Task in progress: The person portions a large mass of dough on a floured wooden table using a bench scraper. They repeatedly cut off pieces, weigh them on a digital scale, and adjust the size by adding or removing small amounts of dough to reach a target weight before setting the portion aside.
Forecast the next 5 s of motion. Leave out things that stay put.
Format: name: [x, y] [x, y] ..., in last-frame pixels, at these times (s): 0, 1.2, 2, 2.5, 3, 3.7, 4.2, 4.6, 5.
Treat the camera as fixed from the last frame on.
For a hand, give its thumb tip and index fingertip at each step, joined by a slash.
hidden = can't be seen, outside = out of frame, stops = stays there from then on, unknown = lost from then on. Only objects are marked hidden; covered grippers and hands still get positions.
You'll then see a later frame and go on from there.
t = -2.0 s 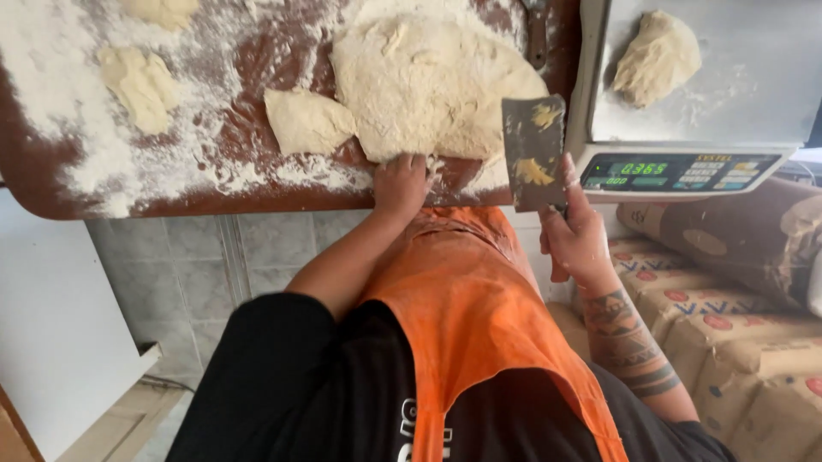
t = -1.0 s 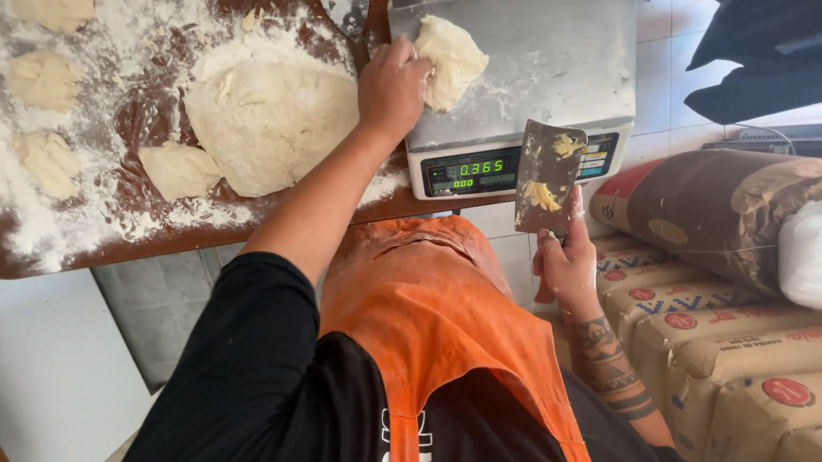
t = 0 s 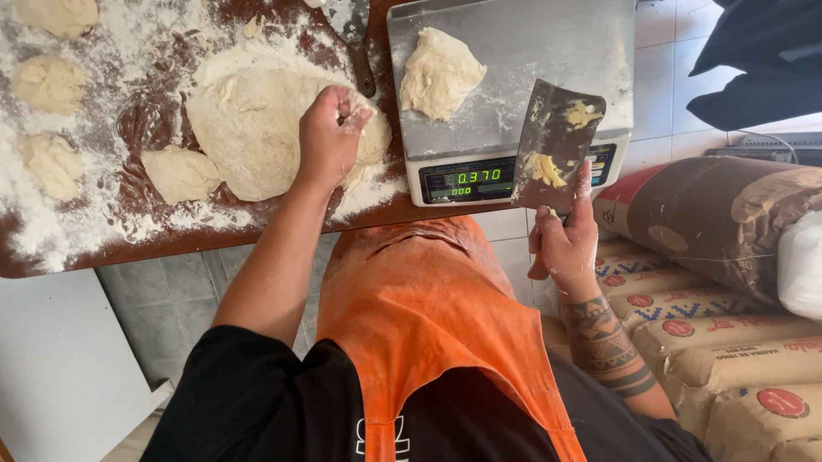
metal bench scraper: [556, 151] [568, 163] [560, 160] [556, 158] [558, 158] [556, 158] [560, 161] [558, 160] [558, 155]
left hand: [365, 112]/[357, 101] [437, 65]/[433, 58] [422, 74]/[445, 57] [410, 89]/[438, 54] [412, 34]/[427, 45] [432, 63]/[430, 53] [446, 108]/[461, 29] [471, 146]/[466, 78] [429, 88]/[446, 24]
right hand: [547, 215]/[587, 165] [555, 224]/[601, 177] [550, 222]/[594, 172] [547, 219]/[589, 169] [550, 220]/[593, 171] [548, 220]/[589, 168] [553, 223]/[593, 172] [551, 217]/[590, 165] [550, 217]/[589, 166]

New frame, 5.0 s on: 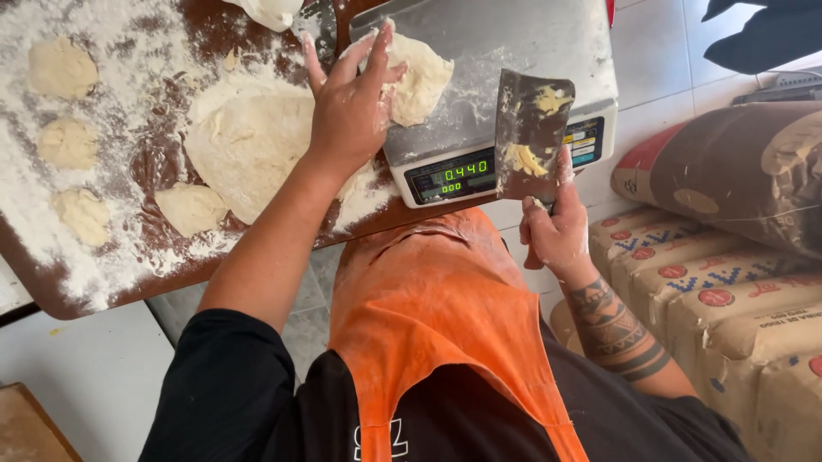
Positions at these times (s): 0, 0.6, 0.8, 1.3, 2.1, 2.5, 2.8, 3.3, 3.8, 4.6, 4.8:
metal bench scraper: [532, 139] [535, 149] [538, 153] [544, 154] [562, 163] [560, 164] [543, 164] [399, 174] [290, 205] [187, 206] [177, 207]
rounded dough portion: [411, 77] [414, 78] [411, 77] [413, 79] [409, 77] [419, 93] [434, 88] [244, 103] [112, 33] hidden hidden
left hand: [389, 92]/[384, 28] [399, 86]/[410, 71] [402, 101]/[424, 80] [385, 71]/[403, 15] [391, 36]/[394, 17] [438, 87]/[414, 73] [440, 119]/[426, 65] [180, 126]/[167, 101] [75, 51]/[5, 32] [193, 229]/[139, 201] [181, 230]/[149, 208]
right hand: [533, 203]/[566, 145] [535, 214]/[569, 157] [539, 217]/[573, 160] [541, 219]/[578, 164] [553, 226]/[598, 174] [552, 227]/[598, 177] [536, 227]/[581, 174] [400, 241]/[440, 178] [292, 263]/[318, 211] [209, 241]/[216, 218] [199, 242]/[207, 221]

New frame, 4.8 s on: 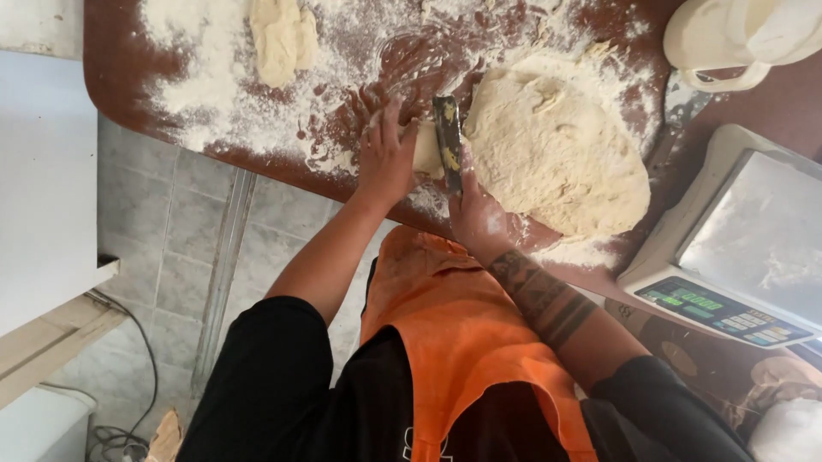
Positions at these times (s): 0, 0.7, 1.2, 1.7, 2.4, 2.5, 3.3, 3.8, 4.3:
metal bench scraper: [448, 144] [450, 112] [527, 135] [720, 229] outside outside outside outside [793, 217]
wedge-shaped dough portion: [421, 149] [386, 196] [401, 144] [546, 156] hidden hidden [785, 219] stops
left hand: [410, 158]/[416, 120] [383, 217]/[377, 173] [371, 116]/[417, 109] [587, 133]/[606, 133] outside unknown
right hand: [452, 199]/[461, 179] [454, 171]/[464, 135] [555, 199]/[558, 170] [704, 286]/[738, 253] outside outside outside [805, 297]/outside [778, 266]/[795, 236]

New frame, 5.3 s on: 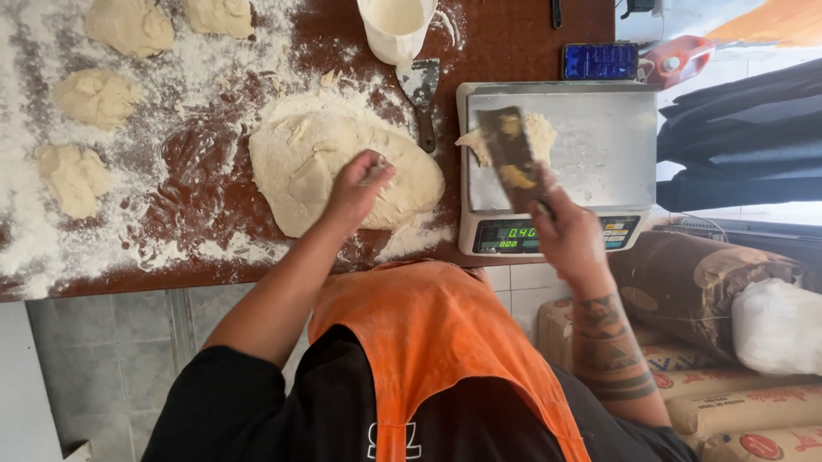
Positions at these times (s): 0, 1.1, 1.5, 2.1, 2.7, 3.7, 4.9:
metal bench scraper: [511, 159] [527, 173] [490, 139] [482, 119] [453, 132] [619, 182] [479, 166]
wedge-shaped dough portion: [520, 136] [520, 136] [520, 136] [520, 136] [520, 136] [520, 136] [439, 141]
left hand: [393, 169]/[387, 166] [376, 174]/[364, 174] [444, 160]/[440, 133] [468, 147]/[459, 130] [325, 110]/[319, 112] [346, 146]/[332, 130] [413, 109]/[420, 119]
right hand: [527, 209]/[532, 180] [535, 220]/[546, 178] [501, 188]/[504, 151] [495, 165]/[498, 123] [482, 186]/[478, 137] [618, 236]/[645, 196] [499, 201]/[500, 163]

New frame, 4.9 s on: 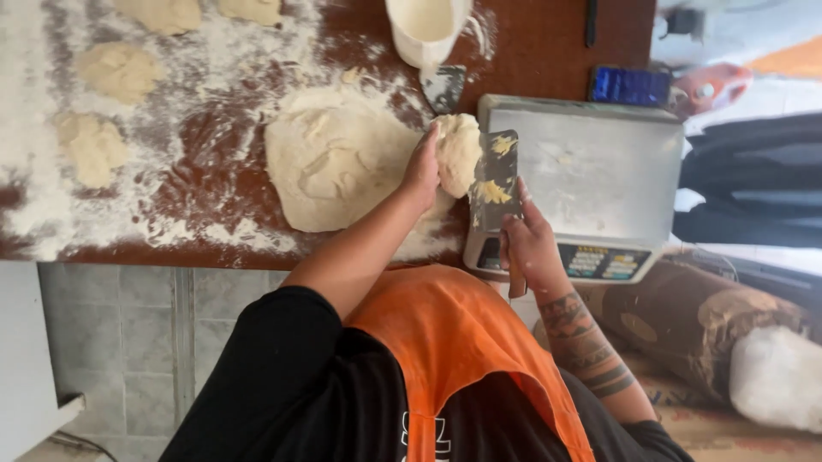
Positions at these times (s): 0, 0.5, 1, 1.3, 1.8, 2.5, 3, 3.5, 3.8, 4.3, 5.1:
metal bench scraper: [495, 182] [441, 73] [446, 175] [382, 177] [278, 156] [269, 159] [287, 197] [237, 137] [453, 174] [719, 254] [696, 197]
wedge-shaped dough portion: [457, 153] [360, 21] outside [322, 8] stops
folded dough portion: hidden hidden hidden hidden hidden [266, 197] [291, 203] [178, 184] [266, 151] [593, 162] [595, 162]
left hand: [435, 118]/[441, 127] outside outside [278, 122]/[278, 92] [282, 171]/[275, 139] [216, 214]/[178, 181] [256, 222]/[242, 186] [58, 202]/[125, 156] [192, 126]/[196, 100] [646, 178]/[624, 128] [447, 271]/[427, 249]
right hand: [512, 221]/[517, 181] [446, 162]/[472, 107] [426, 236]/[479, 200] [381, 232]/[407, 185] [281, 198]/[296, 167] [273, 205]/[288, 179] [282, 242]/[300, 217] [267, 195]/[262, 140] [442, 240]/[481, 185] [670, 304]/[740, 279] [679, 251]/[716, 211]

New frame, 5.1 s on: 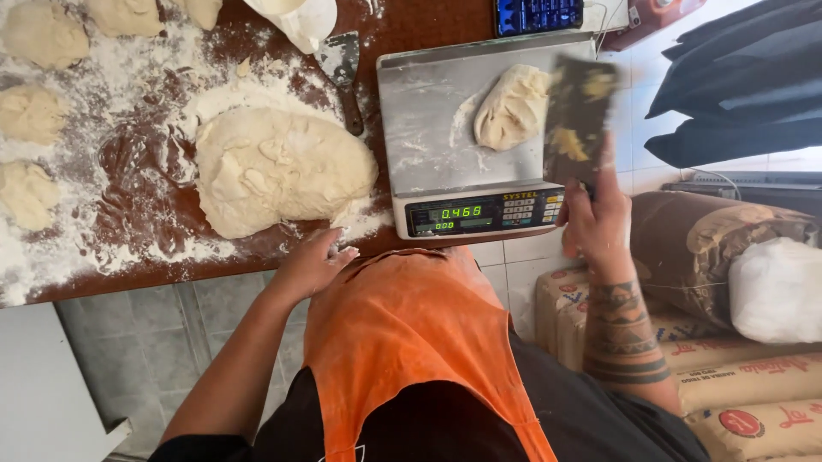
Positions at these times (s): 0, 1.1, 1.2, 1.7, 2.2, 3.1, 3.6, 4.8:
metal bench scraper: [581, 123] [407, 116] [362, 121] [489, 42] [595, 126] [467, 101] [455, 131] [437, 92]
small dough scrap: hidden [420, 144] [367, 139] [356, 132] stops
left hand: [355, 252]/[342, 233] [325, 161]/[335, 155] [301, 154]/[329, 151] [348, 147]/[344, 140] [314, 185]/[309, 174] [305, 229]/[298, 221] [319, 203]/[316, 195] [284, 166]/[296, 166]
right hand: [576, 186]/[605, 135] [437, 163]/[427, 109] [405, 165]/[390, 109] [503, 125]/[534, 50] [585, 197]/[634, 143] [471, 149]/[483, 111] [455, 172]/[465, 135] [449, 155]/[456, 151]

